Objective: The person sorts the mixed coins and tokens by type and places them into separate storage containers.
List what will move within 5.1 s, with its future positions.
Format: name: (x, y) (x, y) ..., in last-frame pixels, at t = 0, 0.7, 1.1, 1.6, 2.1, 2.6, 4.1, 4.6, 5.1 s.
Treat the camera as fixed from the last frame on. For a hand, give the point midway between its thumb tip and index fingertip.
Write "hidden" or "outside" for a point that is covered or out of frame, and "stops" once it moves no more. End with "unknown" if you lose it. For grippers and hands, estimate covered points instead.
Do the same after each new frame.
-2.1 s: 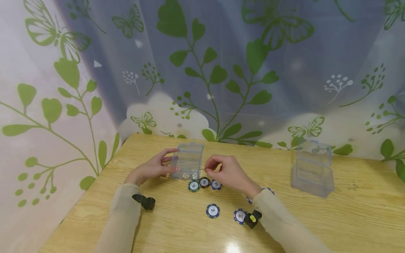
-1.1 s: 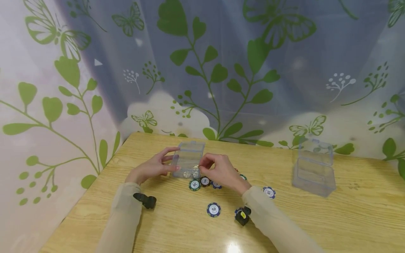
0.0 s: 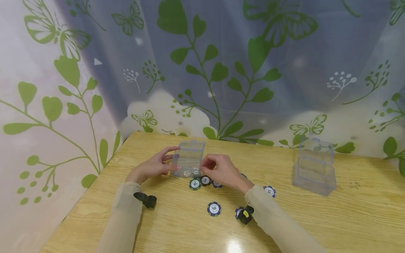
left hand: (182, 155) (182, 154) (181, 154) (180, 149) (184, 154) (194, 158) (231, 176) (239, 193) (242, 207)
right hand: (202, 167) (217, 170) (228, 172) (237, 171) (249, 165) (268, 162) (315, 163) (323, 164) (322, 169)

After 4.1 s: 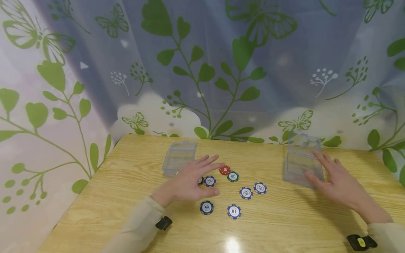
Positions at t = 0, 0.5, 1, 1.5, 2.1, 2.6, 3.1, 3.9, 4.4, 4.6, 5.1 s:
clear plastic box with open lid: (302, 162) (302, 162) (301, 163) (299, 167) (295, 171) (295, 172) (295, 172) (295, 172) (296, 172) (296, 172) (293, 173)
blue and white poker chip: (234, 212) (234, 212) (234, 212) (234, 212) (233, 210) (235, 210) (234, 210) (235, 202) (237, 194) (238, 193) (240, 189)
left hand: (221, 174) (230, 191) (234, 205) (235, 207) (233, 208) (234, 208) (234, 207) (235, 199) (238, 192) (238, 190) (239, 188)
right hand: (303, 159) (311, 159) (310, 164) (309, 168) (305, 174) stops

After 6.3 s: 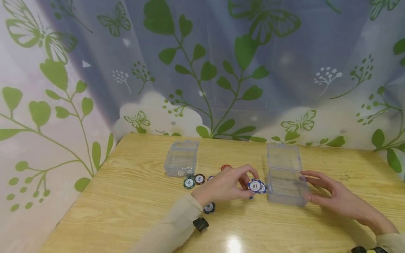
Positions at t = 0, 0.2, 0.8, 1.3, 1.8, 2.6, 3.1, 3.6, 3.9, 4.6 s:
blue and white poker chip: (255, 186) (258, 186) (270, 183) (276, 182) (277, 179) (287, 186) (286, 194) stops
left hand: (253, 184) (256, 184) (266, 182) (272, 180) (274, 178) (283, 182) (280, 180) (270, 171) (257, 179) (249, 189)

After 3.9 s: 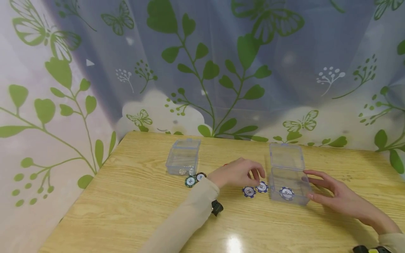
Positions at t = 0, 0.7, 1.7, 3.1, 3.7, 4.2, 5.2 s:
blue and white poker chip: (249, 191) (250, 192) (249, 190) (253, 180) (263, 176) (270, 176) (280, 177)
left hand: (258, 178) (250, 189) (248, 190) (253, 176) (262, 172) (268, 173) (280, 173)

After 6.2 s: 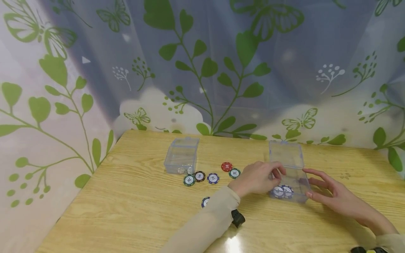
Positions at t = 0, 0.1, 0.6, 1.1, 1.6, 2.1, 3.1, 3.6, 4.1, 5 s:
blue and white poker chip: (261, 186) (261, 186) (261, 186) (261, 186) (260, 185) (257, 189) (254, 179) (255, 179) (255, 179) (258, 170)
left hand: (278, 175) (278, 174) (267, 168) (259, 175) (260, 183) (256, 187) (253, 177) (254, 177) (254, 177) (258, 169)

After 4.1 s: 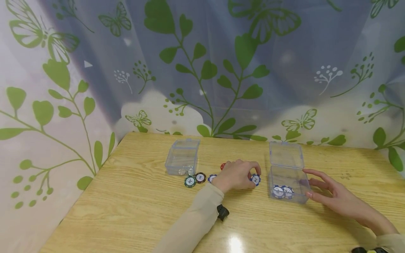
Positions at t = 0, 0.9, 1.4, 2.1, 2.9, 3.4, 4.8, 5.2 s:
blue and white poker chip: (255, 179) (258, 170) (262, 168) (269, 170) (275, 172) (278, 175) (283, 189) (283, 189)
left hand: (255, 177) (258, 170) (262, 167) (268, 169) (273, 171) (275, 174) (281, 180) (280, 180)

